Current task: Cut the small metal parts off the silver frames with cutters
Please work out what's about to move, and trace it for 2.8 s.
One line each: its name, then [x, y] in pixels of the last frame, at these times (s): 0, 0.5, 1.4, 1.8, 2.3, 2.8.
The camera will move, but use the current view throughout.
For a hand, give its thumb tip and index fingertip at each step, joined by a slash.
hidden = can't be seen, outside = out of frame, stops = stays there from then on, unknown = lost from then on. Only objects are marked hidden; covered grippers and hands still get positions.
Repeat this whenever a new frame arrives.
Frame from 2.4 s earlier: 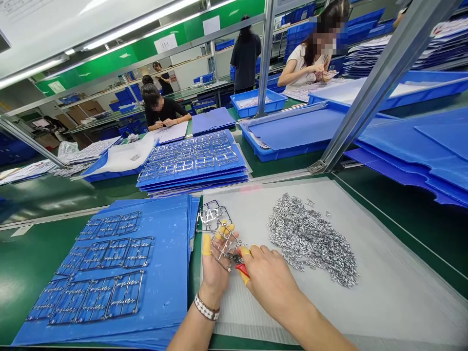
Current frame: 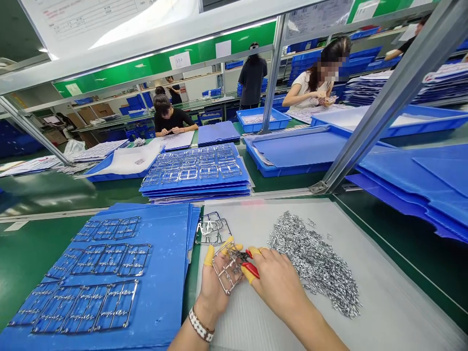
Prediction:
red-handled cutters: [247, 262] [245, 263] [248, 272] [248, 272] [243, 280] [239, 281]
right hand: [251, 266]/[249, 257] [250, 263]/[249, 260] [252, 274]/[253, 269] [252, 273]/[251, 268] [246, 279]/[245, 273] [245, 283]/[241, 274]

